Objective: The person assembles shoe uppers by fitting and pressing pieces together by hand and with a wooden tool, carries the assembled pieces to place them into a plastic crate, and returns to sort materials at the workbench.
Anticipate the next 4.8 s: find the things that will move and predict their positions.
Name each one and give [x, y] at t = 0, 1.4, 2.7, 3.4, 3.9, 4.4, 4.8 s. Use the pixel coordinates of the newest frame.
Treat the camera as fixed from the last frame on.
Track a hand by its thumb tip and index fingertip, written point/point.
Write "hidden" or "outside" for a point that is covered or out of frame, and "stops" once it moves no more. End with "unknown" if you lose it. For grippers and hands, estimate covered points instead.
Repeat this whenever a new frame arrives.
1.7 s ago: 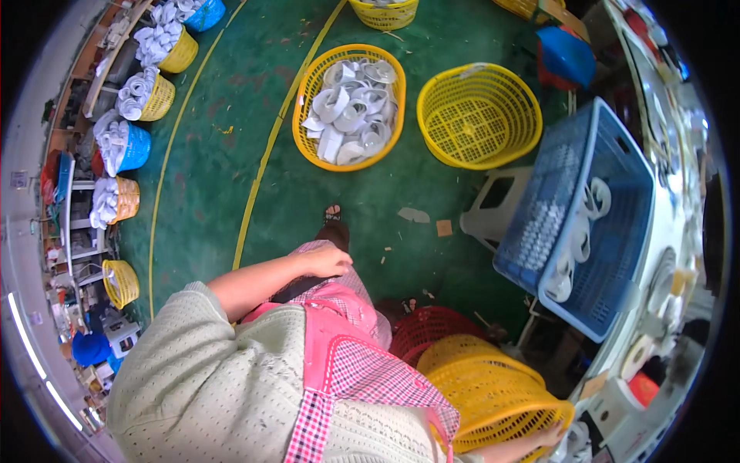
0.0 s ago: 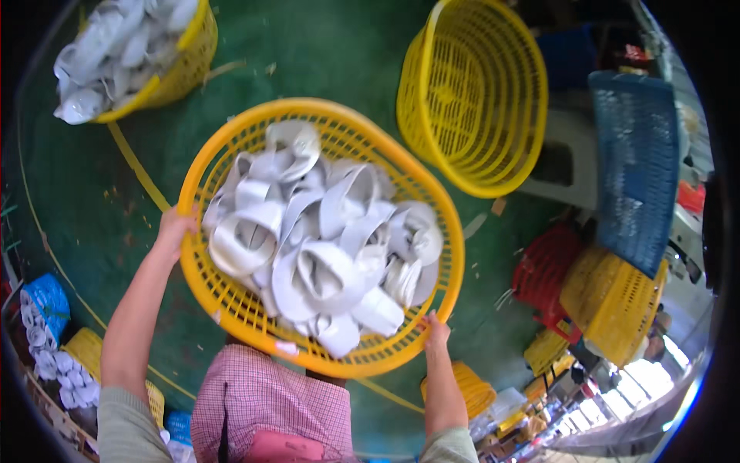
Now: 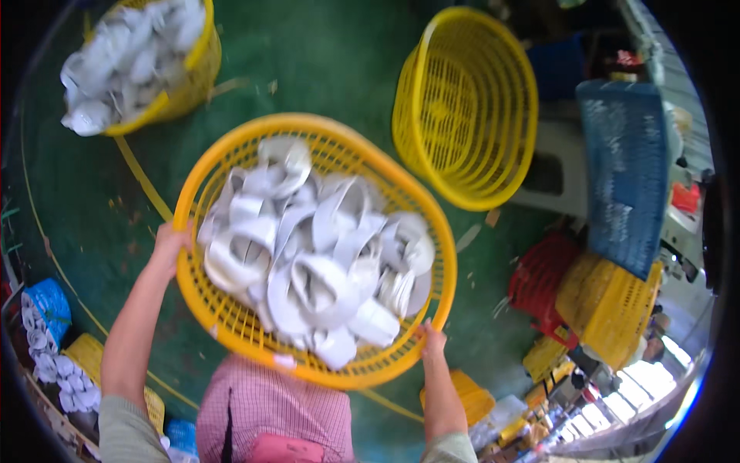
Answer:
orange-yellow oval basket of white shoe uppers: [314, 249] [292, 286] [316, 289] [375, 344] [356, 315] [310, 287] [293, 283]
left hand: [191, 242]/[193, 225] [157, 304]/[150, 287] [307, 383]/[287, 389] [455, 348]/[484, 336] [435, 341]/[453, 340] [409, 330]/[400, 321] [531, 306]/[551, 302]
right hand: [426, 320]/[424, 323] [477, 304]/[470, 300] [440, 368]/[442, 358] unknown

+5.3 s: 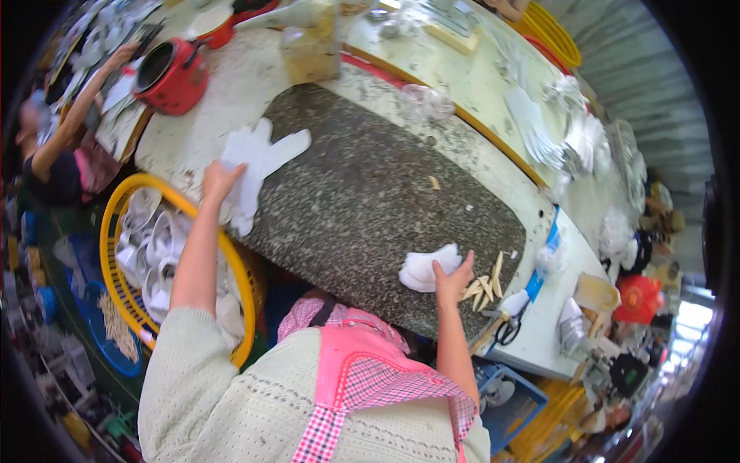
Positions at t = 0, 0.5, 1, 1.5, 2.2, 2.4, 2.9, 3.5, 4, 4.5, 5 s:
bunch of long white fabric strips: [257, 164] [296, 114] [505, 181] [583, 264] [580, 246] stops
stack of small rounded white fabric pieces: [429, 267] [398, 268] [534, 303] [564, 300] stops
clear plastic bag: [552, 259] [552, 259] [552, 259] [552, 259] [552, 259] [552, 259] [539, 253] [567, 294] [561, 313] [569, 316] [584, 309]
left hand: [242, 166]/[218, 163] [271, 127]/[260, 111] [490, 188]/[480, 171] [587, 250]/[578, 247] [534, 287]/[540, 288] [516, 295]/[520, 294] [456, 302]/[458, 299] [543, 293]/[553, 279] [560, 281]/[569, 245] [579, 282]/[585, 271] [576, 310]/[586, 255]
right hand: [434, 264]/[471, 252] [404, 260]/[430, 240] [531, 310]/[537, 306] [554, 304]/[556, 304] [523, 336]/[525, 332] [531, 314]/[543, 309] [529, 271]/[537, 267] [569, 308]/[566, 296] [564, 322]/[557, 314] [585, 331]/[573, 301] [577, 329]/[583, 332]

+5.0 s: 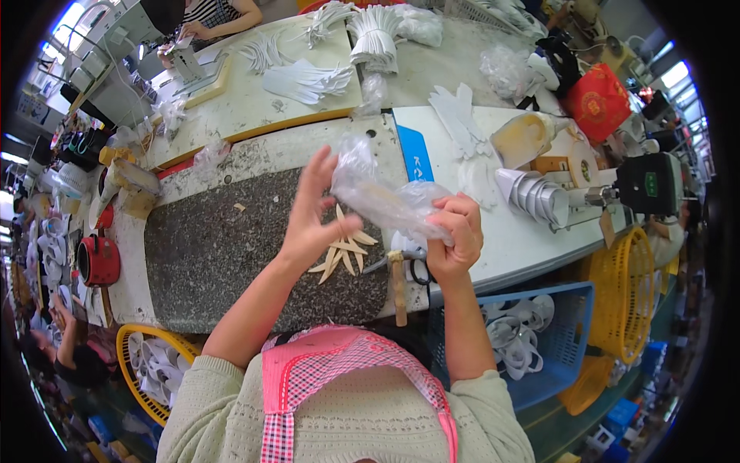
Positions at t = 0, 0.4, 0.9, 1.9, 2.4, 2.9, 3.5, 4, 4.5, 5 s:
clear plastic bag: [387, 197] [374, 202] [341, 224] [225, 233] [243, 216] [295, 202] [375, 174] [356, 172] [373, 90] [372, 104]
bunch of small beige strips: [345, 251] [345, 251] [345, 251] [327, 253] [460, 166] [466, 182] stops
left hand: [360, 213]/[320, 149] [374, 225]/[367, 193] [346, 209]/[351, 199] [199, 217]/[204, 217] [220, 199]/[224, 199] [285, 177]/[290, 176] [302, 166]/[310, 166] [353, 208]/[352, 173] [370, 106]/[374, 97] [377, 131]/[368, 125]
right hand: [430, 221]/[433, 220] [400, 235]/[399, 237] [364, 223]/[377, 207] [328, 274]/[324, 260] [449, 177]/[454, 166] [430, 204]/[448, 177] [431, 170]/[432, 166] [374, 195]/[363, 176] [428, 262]/[428, 253] [423, 249]/[422, 240]

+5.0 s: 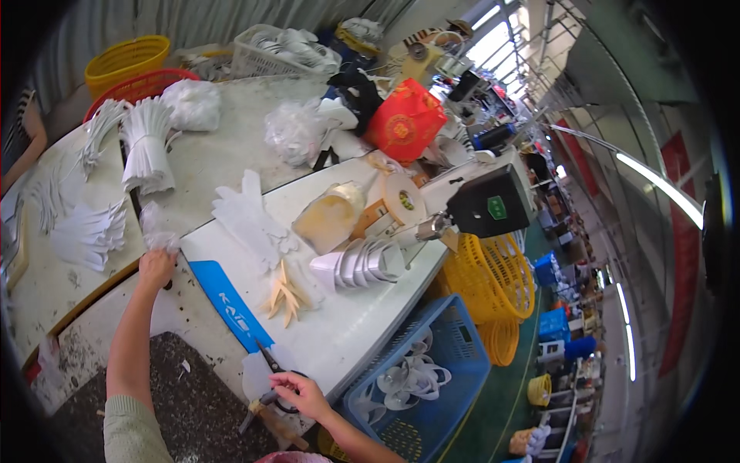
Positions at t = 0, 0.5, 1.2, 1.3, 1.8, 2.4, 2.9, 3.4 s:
clear plastic bag: [160, 231] [164, 237] [145, 209] [144, 202] hidden hidden hidden hidden
left hand: [175, 264]/[164, 258] [159, 261]/[162, 249] [158, 246]/[150, 238] [152, 245]/[146, 234] [382, 425]/[382, 417] [340, 376]/[346, 361] [386, 363]/[380, 335] [406, 347]/[406, 324]
right hand: [277, 387]/[271, 376] [311, 411]/[307, 400] [354, 452]/[377, 432] [351, 453]/[376, 433] [359, 408]/[364, 408] [356, 384]/[366, 374] [411, 399]/[415, 401] [406, 395]/[402, 393]

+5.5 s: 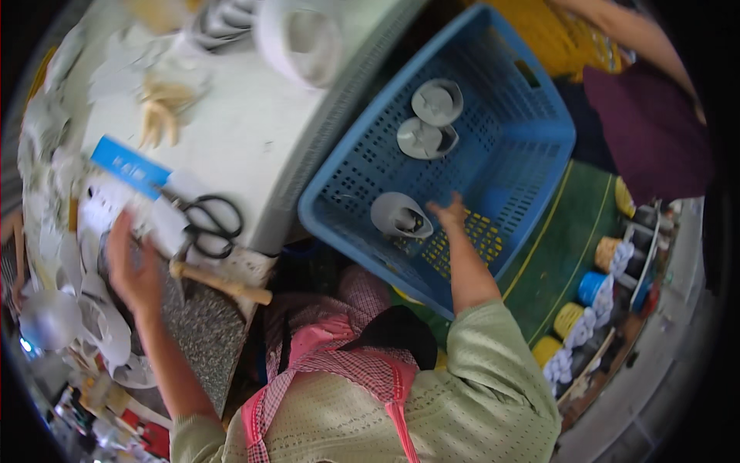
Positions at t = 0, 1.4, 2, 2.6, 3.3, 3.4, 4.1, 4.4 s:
loose bunch of white shoe uppers: [98, 324] [98, 324] [98, 324] [106, 334] [109, 338] [106, 352] [85, 354] [85, 354]
white shoe upper: [400, 216] [161, 162] [104, 377] [96, 346] [96, 346] [96, 346] [96, 346] hidden
pair of white shoe uppers: [431, 119] [468, 150] [62, 357] [93, 347] [87, 389] stops
yellowed glue container with pointed spout: hidden hidden [102, 409] [102, 409] [102, 409] [102, 409] [99, 391] [121, 399]
left hand: [128, 255]/[115, 236] [145, 272]/[118, 259] [123, 425]/[117, 427] [98, 376]/[82, 374] [103, 394]/[97, 401] [111, 404]/[109, 414] [100, 383]/[109, 395] [123, 410]/[119, 411]
right hand: [426, 209]/[444, 191] [459, 162]/[448, 140] [75, 330]/[75, 320] [123, 343]/[133, 343] [101, 309]/[78, 272] [99, 326]/[76, 291] [117, 332]/[93, 305] [131, 306]/[111, 270]

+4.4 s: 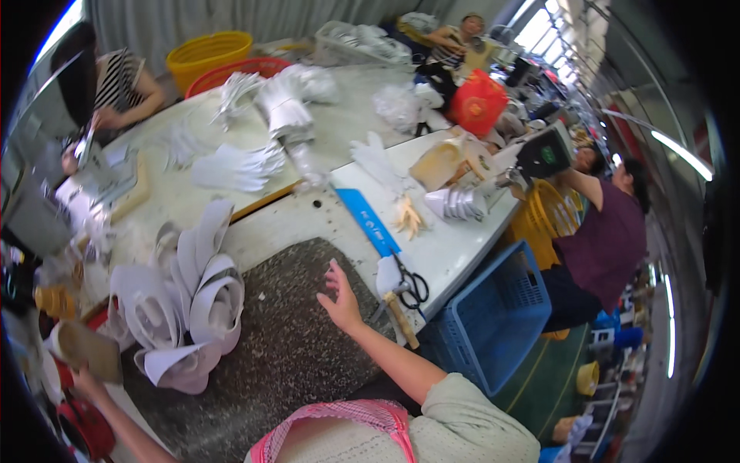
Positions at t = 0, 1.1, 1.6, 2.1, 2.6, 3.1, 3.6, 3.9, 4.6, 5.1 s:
yellowed glue container with pointed spout: [88, 352] [277, 336] [250, 341] [263, 326] [295, 307] [294, 327] [308, 345] stops
nested stack of white shoe uppers: [457, 204] [457, 204] [461, 204] [451, 203] [457, 200] [467, 200] [516, 169] [524, 180] [515, 174] [526, 152]
left hand: [82, 361]/[71, 355] [270, 365]/[247, 331] [245, 367]/[222, 339] [260, 348]/[239, 323] [295, 326]/[271, 305] [293, 348]/[270, 325] [306, 366]/[283, 339] [307, 367]/[288, 339] stops
right hand: [317, 297]/[333, 263] [457, 223]/[467, 214] [441, 216]/[451, 205] [447, 222]/[456, 214] [435, 212]/[449, 193] [449, 209]/[455, 207] [497, 186]/[506, 180] [524, 199]/[530, 190] [539, 212]/[532, 183] [551, 184]/[543, 164]

